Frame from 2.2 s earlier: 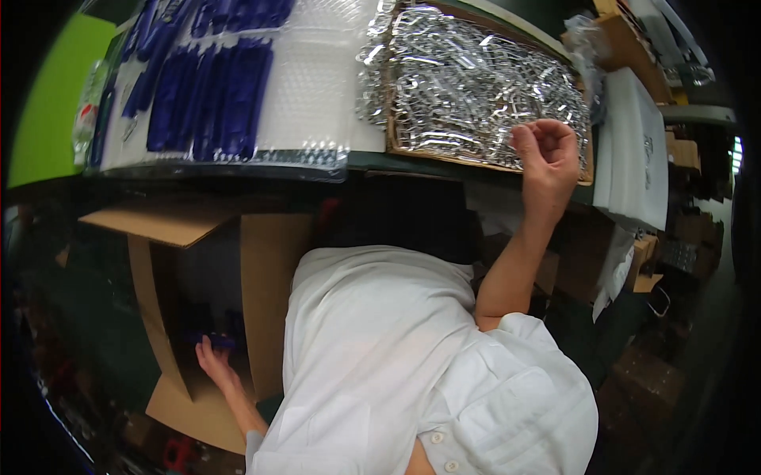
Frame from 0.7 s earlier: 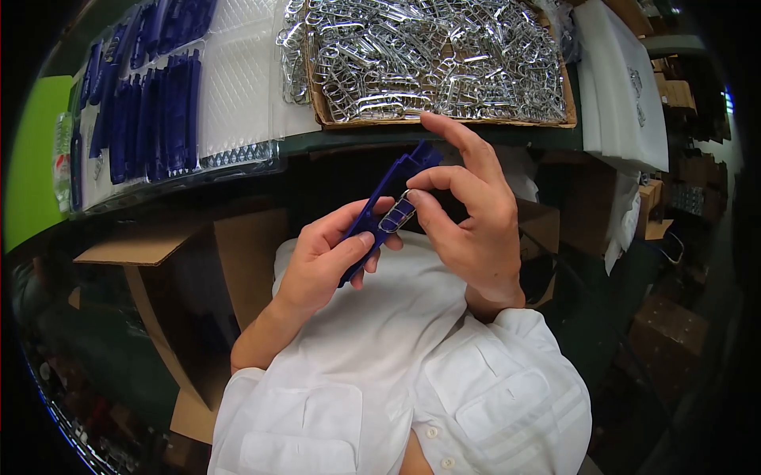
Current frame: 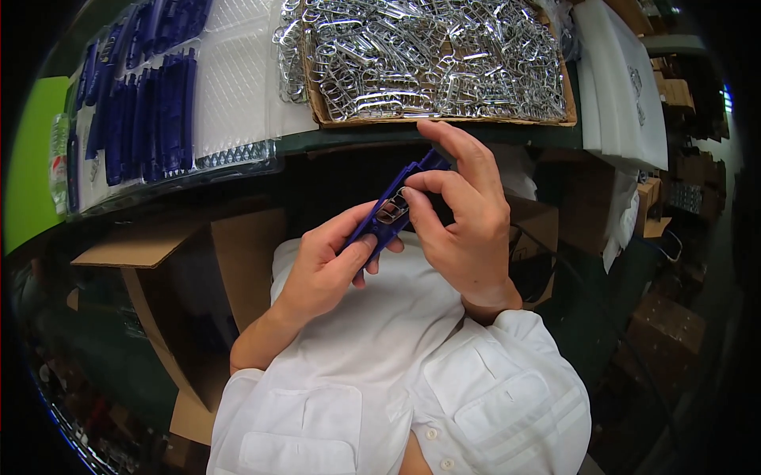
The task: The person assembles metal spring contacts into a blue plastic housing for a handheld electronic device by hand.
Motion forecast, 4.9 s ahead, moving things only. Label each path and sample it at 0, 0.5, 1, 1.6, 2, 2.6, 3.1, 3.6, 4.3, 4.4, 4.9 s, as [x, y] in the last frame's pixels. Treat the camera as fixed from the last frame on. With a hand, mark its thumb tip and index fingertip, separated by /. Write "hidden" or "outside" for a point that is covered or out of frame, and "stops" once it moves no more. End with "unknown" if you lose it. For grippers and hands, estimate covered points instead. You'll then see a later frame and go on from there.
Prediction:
blue plastic housing: [390, 211] [385, 218] [396, 210] [390, 187] [386, 226] [386, 228] [394, 246] stops
chrome metal insert: [394, 208] [387, 214] [391, 215] [388, 183] [392, 212] [386, 223] [402, 242] stops
left hand: [368, 240]/[388, 202] [364, 244]/[386, 201] [387, 233]/[395, 220] [381, 197]/[383, 215] [386, 234]/[397, 229] [370, 261]/[388, 226] [363, 279]/[364, 220] [360, 274]/[363, 226] [366, 277]/[388, 253] [363, 274]/[387, 251] [371, 272]/[366, 237]
right hand: [418, 190]/[422, 182] [409, 195]/[413, 187] [414, 201]/[415, 175] [399, 188]/[403, 168] [428, 185]/[410, 182] [413, 210]/[414, 179] [429, 224]/[448, 197] [432, 217]/[447, 187] [431, 207]/[438, 177] [427, 208]/[436, 177] [433, 205]/[436, 175]

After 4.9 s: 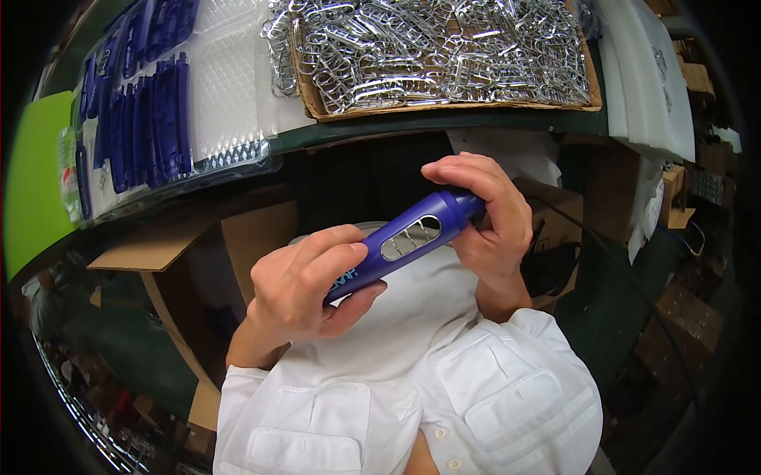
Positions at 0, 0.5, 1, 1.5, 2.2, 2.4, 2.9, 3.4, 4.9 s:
blue plastic housing: [402, 242] [408, 231] outside outside outside outside hidden hidden hidden
chrome metal insert: [410, 237] [417, 234] outside outside outside hidden hidden hidden hidden
blue plastic housing: hidden hidden hidden hidden hidden hidden hidden [263, 317] [402, 244]
left hand: [374, 275]/[361, 243] [366, 258]/[350, 238] outside outside [139, 306]/[132, 298] [188, 319]/[183, 313] [266, 327]/[266, 327] [247, 319]/[248, 310] [380, 270]/[410, 225]
right hand: [442, 202]/[441, 171] [451, 198]/[457, 171] [462, 175]/[486, 133] [515, 161]/[537, 132] [495, 29]/[495, 24] [506, 31]/[501, 21] [556, 14]/[557, 6] [534, 26]/[534, 12] [432, 221]/[442, 219]

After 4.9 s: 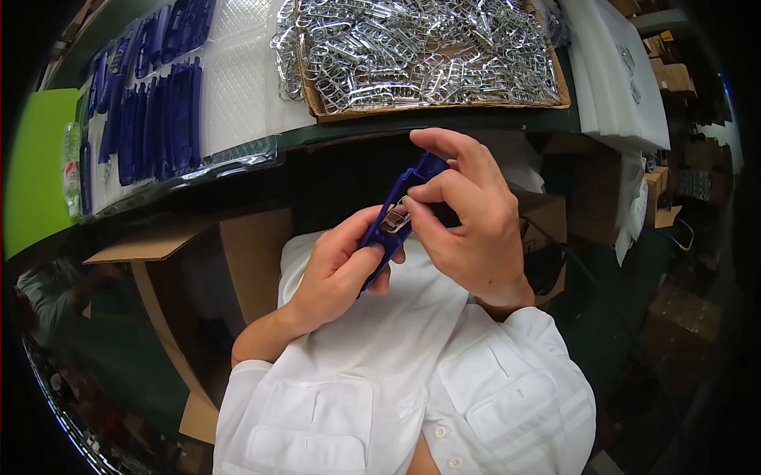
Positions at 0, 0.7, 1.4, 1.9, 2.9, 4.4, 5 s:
blue plastic housing: [394, 223] [395, 215] [393, 185] [385, 227] [404, 212] outside outside
chrome metal insert: [396, 217] [393, 220] [386, 187] [391, 213] [410, 199] outside outside
left hand: [373, 251]/[400, 210] [384, 247]/[395, 213] [381, 200]/[387, 209] [369, 207]/[396, 230] [368, 250]/[363, 201] outside outside
right hand: [420, 199]/[428, 194] [419, 190]/[448, 152] [395, 183]/[412, 157] [408, 187]/[401, 166] [453, 190]/[440, 133] [501, 163]/[499, 162] [516, 148]/[506, 145]

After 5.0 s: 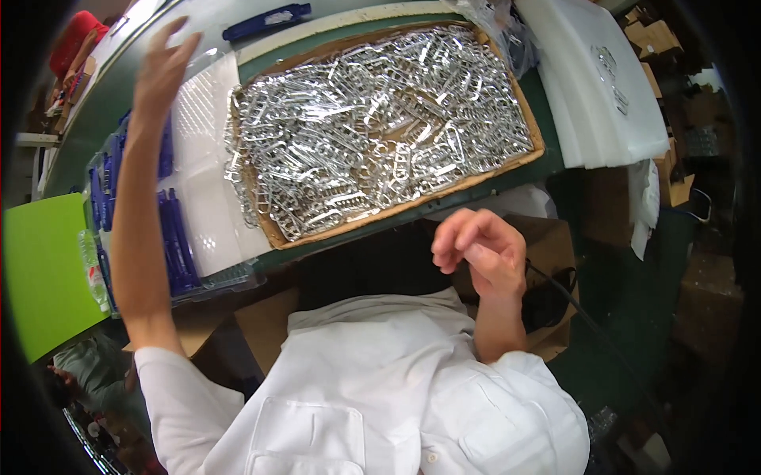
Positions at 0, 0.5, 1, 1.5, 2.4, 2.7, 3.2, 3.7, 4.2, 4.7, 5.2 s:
blue plastic housing: hidden hidden hidden hidden [298, 385] [297, 386] [296, 388] [247, 393] [287, 352] [258, 307] [320, 316]
chrome metal insert: hidden hidden hidden hidden hidden hidden hidden [377, 305] [319, 340] [320, 318] [324, 317]
left hand: [191, 38]/[181, 23] [303, 337]/[295, 323] [335, 334]/[338, 326] [210, 380]/[208, 372] [303, 390]/[295, 390] [304, 391]/[296, 392] [303, 394]/[291, 394] [246, 404]/[251, 399] [252, 351]/[276, 334] [239, 317]/[254, 277] [297, 323]/[324, 295]
right hand: [468, 246]/[457, 244] [366, 299]/[361, 292] [354, 304]/[349, 295] [425, 147]/[435, 127] [443, 117]/[450, 98] [452, 100]/[459, 84] [468, 90]/[472, 74] [390, 307]/[370, 288] [324, 336]/[322, 334] [328, 309]/[319, 303] [334, 305]/[327, 299]

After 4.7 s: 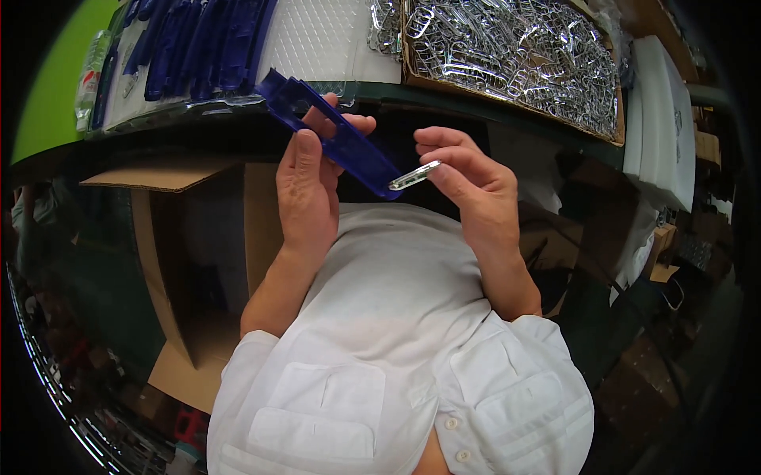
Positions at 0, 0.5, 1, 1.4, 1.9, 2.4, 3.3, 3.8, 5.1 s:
blue plastic housing: [331, 134] [394, 182] [406, 191] [407, 173] [419, 177] [412, 162] [416, 209] [425, 200] [429, 201]
chrome metal insert: [414, 176] [427, 173] [411, 179] [405, 180] [415, 182] [408, 165] [425, 192] [426, 197] [439, 201]
left hand: [304, 131]/[338, 100] [369, 176]/[402, 164] [381, 200]/[414, 175] [394, 200]/[409, 169] [410, 191]/[412, 195] [397, 180]/[399, 193] [385, 224]/[413, 205] [388, 229]/[413, 198] [389, 236]/[396, 181]
right hand: [431, 167]/[423, 156] [446, 163]/[450, 150] [432, 166]/[439, 162] [426, 168]/[436, 164] [431, 172]/[442, 140] [419, 160]/[430, 137] [453, 163]/[442, 145] [447, 180]/[448, 147] [491, 197]/[477, 144]

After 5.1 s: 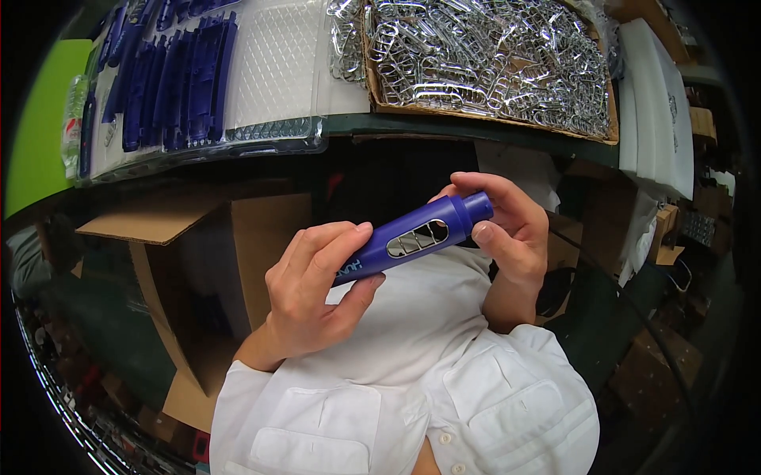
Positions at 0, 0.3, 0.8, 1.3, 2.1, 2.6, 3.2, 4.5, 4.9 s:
blue plastic housing: [407, 240] [407, 235] [419, 225] [367, 70] outside hidden hidden hidden hidden
chrome metal insert: [417, 239] [416, 230] [431, 225] [367, 46] outside hidden hidden hidden hidden
blue plastic housing: hidden hidden hidden hidden hidden hidden hidden [230, 330] [323, 249]
chrome metal insert: hidden hidden hidden hidden hidden hidden hidden [530, 126] [403, 229]
left hand: [372, 274]/[369, 225] [372, 271]/[372, 224] [380, 264]/[406, 229] [315, 122]/[302, 47] outside [37, 168]/[36, 142] [231, 322]/[230, 320] [216, 329]/[221, 306] [299, 250]/[332, 217]
right hand: [472, 230]/[455, 173] [472, 215]/[454, 164] [482, 198]/[464, 152] [523, 175]/[509, 133] [575, 133]/[578, 117] [561, 69]/[559, 61] [590, 61]/[587, 47] [554, 128]/[550, 108] [422, 212]/[415, 195]

